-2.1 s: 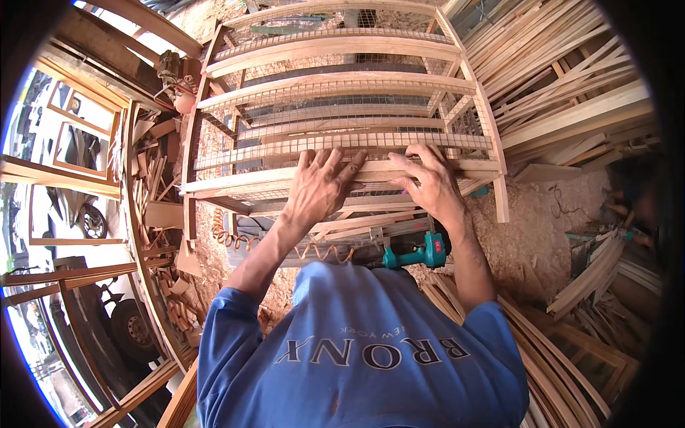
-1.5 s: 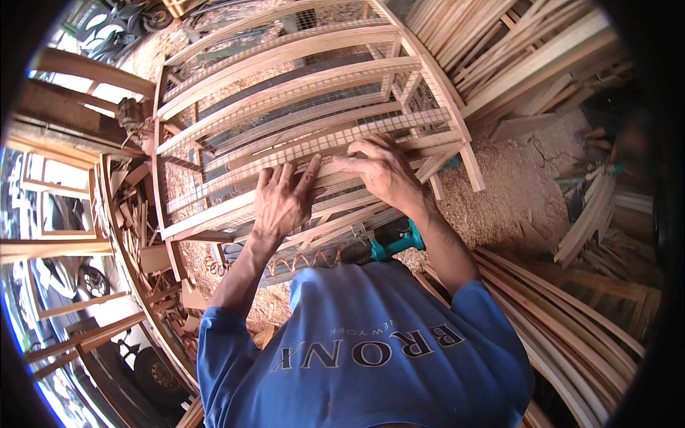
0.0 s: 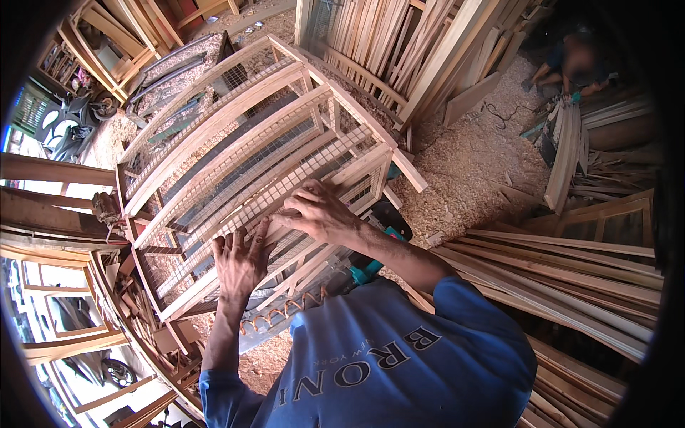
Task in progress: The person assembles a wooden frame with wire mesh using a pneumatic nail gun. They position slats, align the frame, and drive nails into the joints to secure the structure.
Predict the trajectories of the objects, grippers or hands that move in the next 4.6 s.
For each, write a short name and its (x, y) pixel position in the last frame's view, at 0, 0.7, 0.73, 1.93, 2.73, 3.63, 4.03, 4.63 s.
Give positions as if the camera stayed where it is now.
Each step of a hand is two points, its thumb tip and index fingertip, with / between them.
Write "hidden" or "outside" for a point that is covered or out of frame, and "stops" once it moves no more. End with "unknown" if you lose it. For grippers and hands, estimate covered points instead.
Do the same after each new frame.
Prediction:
teal pneumatic nail gun: (381, 248) (381, 248) (381, 248) (381, 248) (379, 252) (431, 261) (512, 220) (357, 230)
long thin wooden slat: (276, 226) (275, 230) (276, 230) (278, 225) (280, 225) (278, 224) (277, 223) (254, 241)
left hand: (272, 246)/(265, 217) (270, 248)/(269, 220) (270, 248)/(269, 219) (269, 247)/(266, 218) (263, 246)/(262, 217) (267, 246)/(267, 216) (267, 240)/(270, 212) (277, 241)/(278, 209)
right hand: (293, 222)/(276, 220) (328, 198)/(320, 182) (339, 191)/(332, 175) (339, 202)/(321, 172) (389, 230)/(393, 221) (415, 266)/(416, 261) (494, 230)/(491, 198) (343, 248)/(311, 221)

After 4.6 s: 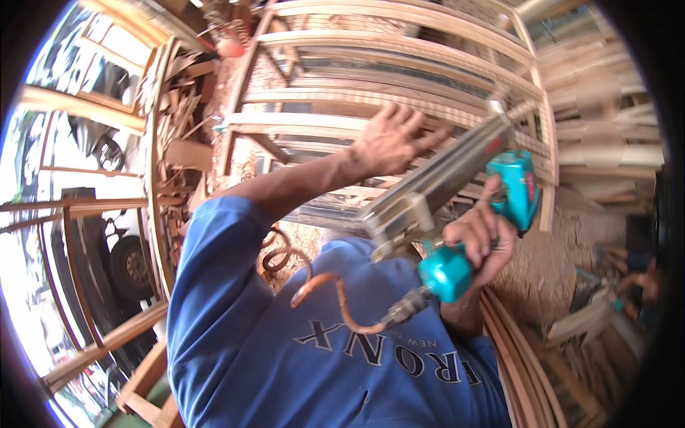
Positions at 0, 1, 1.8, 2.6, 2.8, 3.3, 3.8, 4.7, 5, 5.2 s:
teal pneumatic nail gun: (479, 209) (591, 242) (589, 243) (590, 230) (593, 231) (588, 239) (590, 235) (606, 226) (597, 216) (597, 212)
long thin wooden slat: (396, 133) (417, 135) (426, 136) (425, 134) (423, 132) (426, 130) (423, 133) stops
left hand: (415, 152)/(445, 131) (425, 150)/(447, 128) (429, 138)/(424, 126) (412, 138)/(427, 130) (413, 137)/(425, 129) (414, 129)/(423, 122) (404, 138)/(421, 123) (405, 141)/(421, 131) stops
right hand: (502, 217)/(489, 171) (587, 238)/(588, 224) (584, 237)/(586, 222) (586, 223)/(584, 214) (589, 226)/(587, 221) (583, 234)/(583, 227) (585, 232)/(584, 224) (601, 220)/(599, 209) (592, 205)/(589, 211) (590, 204)/(587, 207)

